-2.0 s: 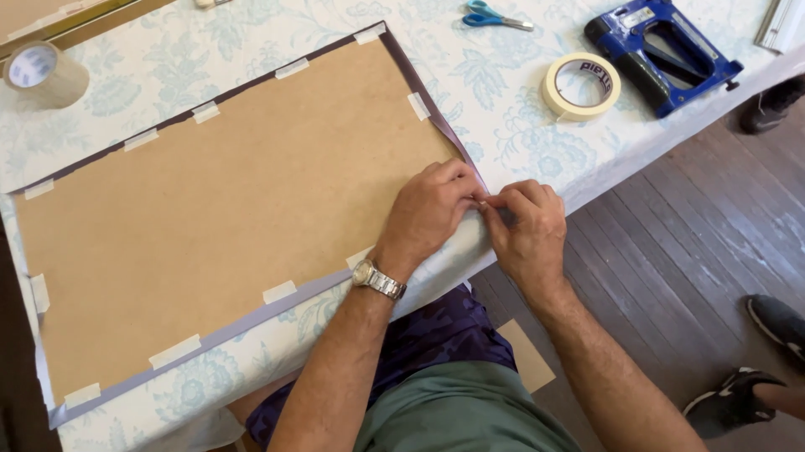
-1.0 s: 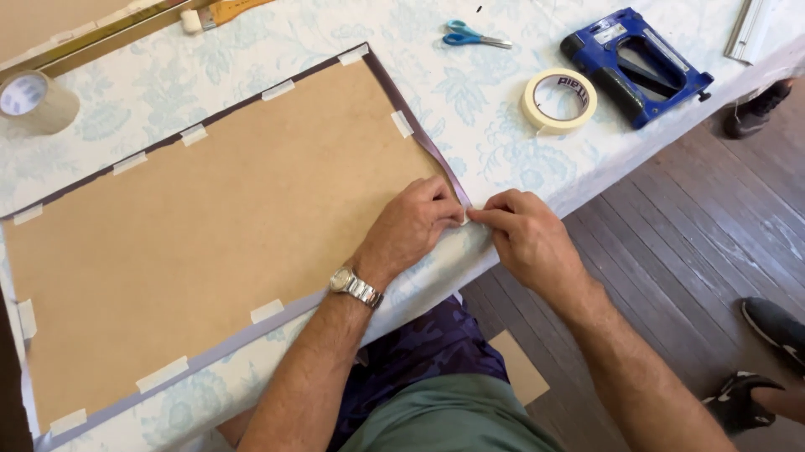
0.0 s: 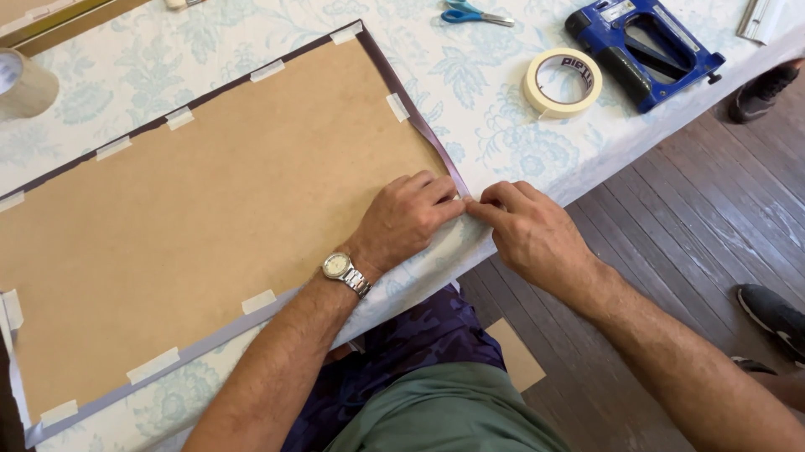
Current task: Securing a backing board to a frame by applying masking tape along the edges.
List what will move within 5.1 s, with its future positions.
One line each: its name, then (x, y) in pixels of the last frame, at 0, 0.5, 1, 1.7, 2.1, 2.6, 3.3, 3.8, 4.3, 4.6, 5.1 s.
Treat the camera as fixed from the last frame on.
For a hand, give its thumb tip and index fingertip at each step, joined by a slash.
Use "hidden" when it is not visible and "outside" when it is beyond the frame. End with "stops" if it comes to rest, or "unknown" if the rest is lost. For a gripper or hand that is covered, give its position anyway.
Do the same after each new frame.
cream masking tape roll: (562, 82) (562, 82) (562, 82) (562, 82) (562, 82) (562, 82) (564, 80) (431, 277) (451, 310) (465, 304) (508, 198)
short masking tape strip: hidden hidden hidden hidden hidden hidden hidden hidden (424, 340) (410, 333) (239, 278)
left hand: (454, 199)/(449, 212) (457, 208)/(450, 216) (453, 215)/(445, 217) (437, 229)/(434, 222) (437, 230)/(434, 213) (234, 270)/(197, 251) (234, 334)/(228, 324) (419, 312)/(396, 293) (418, 351)/(405, 356) (424, 334)/(392, 315) (271, 271)/(219, 258)
right hand: (497, 216)/(471, 207) (492, 214)/(469, 210) (488, 208)/(471, 211) (481, 219)/(457, 213) (476, 204)/(471, 194) (501, 208)/(478, 185) (575, 119)/(574, 98) (442, 320)/(447, 292) (442, 331)/(430, 321) (429, 348)/(428, 337) unknown

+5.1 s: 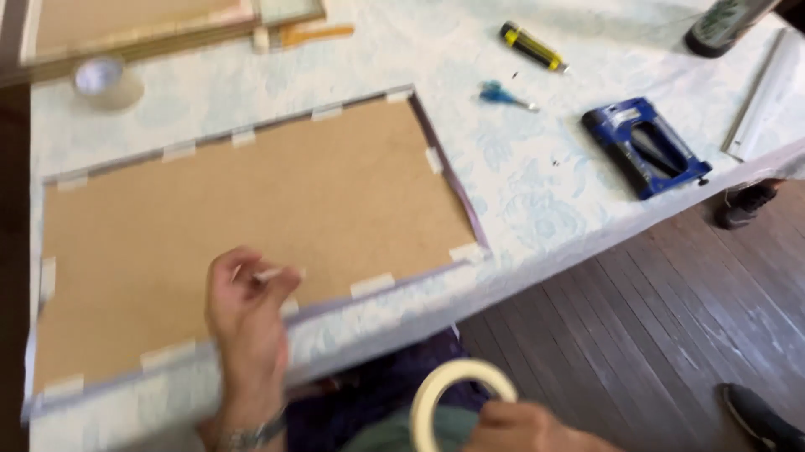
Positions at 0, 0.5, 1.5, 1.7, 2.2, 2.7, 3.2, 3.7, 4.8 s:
cream masking tape roll: (522, 241) (551, 183) stops
short masking tape strip: (277, 274) (378, 251) (406, 226) (419, 239) (444, 239) (472, 195) (467, 185) (465, 186) (459, 192)
left hand: (305, 273)/(263, 253) (376, 256)/(353, 212) (384, 247)/(371, 207) (398, 251)/(392, 215) (416, 228)/(416, 185) (458, 186)/(470, 178) (454, 173)/(472, 169) (460, 170)/(455, 171) (458, 177)/(445, 183)

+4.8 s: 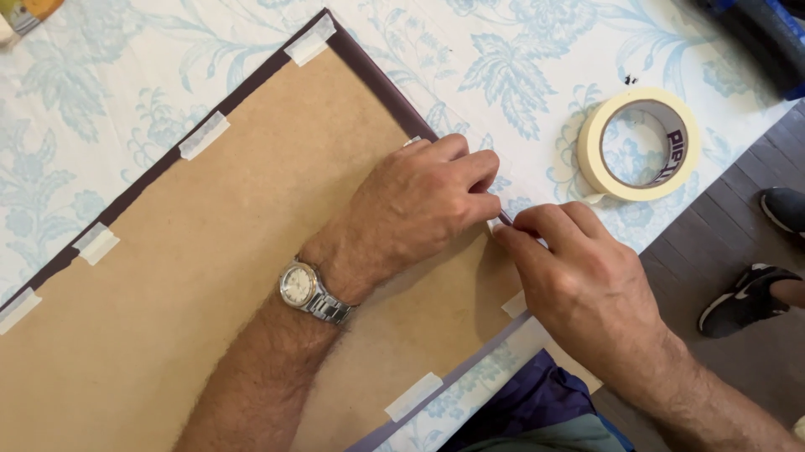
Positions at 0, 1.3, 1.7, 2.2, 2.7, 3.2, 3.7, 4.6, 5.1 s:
cream masking tape roll: (638, 144) (638, 144) (638, 144) (638, 144) (638, 144) (638, 144) (638, 144) (637, 203) outside
left hand: (483, 192)/(467, 213) (465, 198)/(452, 225) (446, 247)/(463, 228) (434, 276)/(439, 260) (437, 276)/(449, 260) (432, 267)/(446, 254) (493, 301)/(496, 285) (596, 381)/(574, 333) outside
right hand: (526, 233)/(507, 231) (530, 252)/(510, 251) (520, 264)/(499, 243) (507, 250)/(477, 213) (513, 222)/(523, 204) (477, 218)/(510, 199) (577, 318)/(576, 293) (657, 261)/(647, 255) outside

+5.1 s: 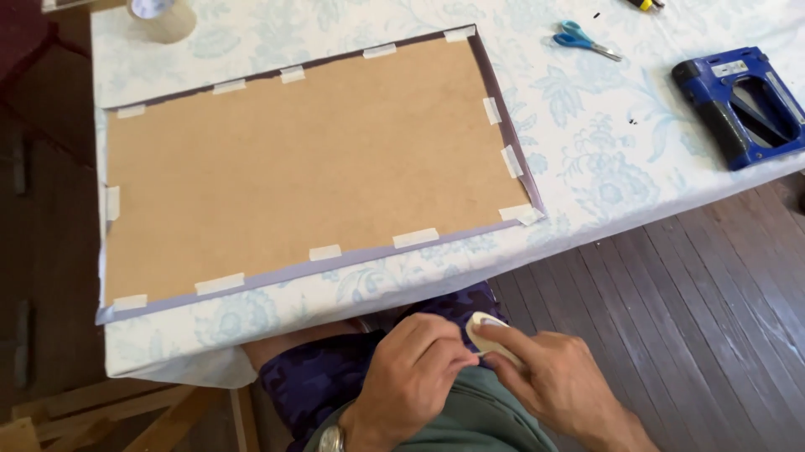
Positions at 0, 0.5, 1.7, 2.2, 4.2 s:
cream masking tape roll: (493, 338) (504, 352) hidden hidden hidden
brown backing board with purple edges: (312, 176) (312, 176) (312, 176) (312, 176) (349, 149)
short masking tape strip: (479, 355) hidden (361, 372) (338, 332) (437, 150)
left hand: (476, 348)/(463, 354) (418, 320)/(412, 329) (340, 375)/(339, 357) (215, 352)/(203, 331) (160, 302)/(156, 292)
right hand: (491, 359)/(484, 327) (468, 392)/(458, 383) (372, 373)/(369, 358) (353, 323)/(352, 319) (438, 200)/(430, 173)

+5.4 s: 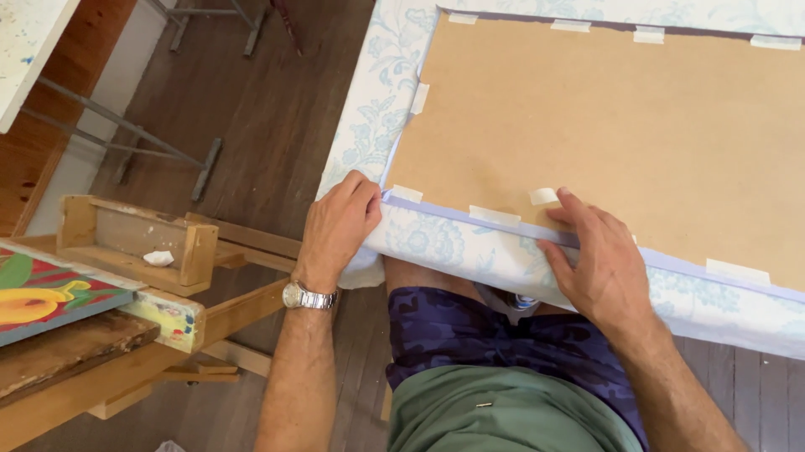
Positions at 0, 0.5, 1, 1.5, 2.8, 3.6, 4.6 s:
short masking tape strip: (543, 196) (546, 199) (544, 198) (540, 200) (540, 204) (545, 205) (395, 193)
left hand: (372, 199)/(370, 203) (373, 199)/(376, 195) (377, 191)/(375, 187) (374, 197)/(369, 211) (363, 197)/(374, 202) (397, 215)/(379, 197) (388, 230)/(382, 205)
right hand: (545, 239)/(563, 191) (545, 239)/(564, 191) (546, 240)/(566, 193) (544, 244)/(560, 195) (550, 247)/(558, 201) (550, 248)/(559, 199) (399, 194)/(410, 199)

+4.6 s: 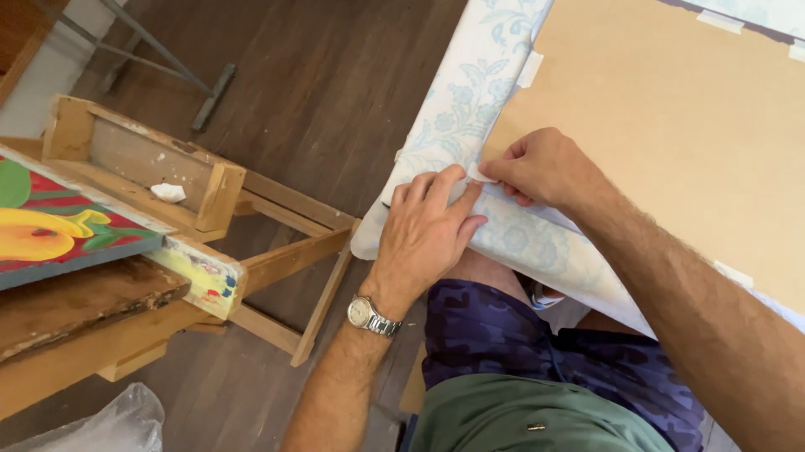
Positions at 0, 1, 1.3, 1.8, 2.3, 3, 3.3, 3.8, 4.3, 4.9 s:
short masking tape strip: (481, 173) (487, 180) (486, 179) (486, 178) (485, 175) (496, 187) stops
left hand: (482, 218)/(477, 186) (477, 226)/(476, 194) (475, 218)/(473, 192) (476, 216)/(480, 190) (481, 208)/(487, 178) (509, 217)/(488, 181) (518, 228)/(501, 186) (509, 244)/(517, 202) (536, 277)/(509, 232) outside
right hand: (490, 176)/(501, 184) (495, 180)/(506, 190) (495, 187)/(508, 194) (496, 188)/(505, 195) (501, 190)/(507, 194) (529, 206)/(554, 215) (540, 187)/(555, 210) (753, 305)/(743, 318) outside outside

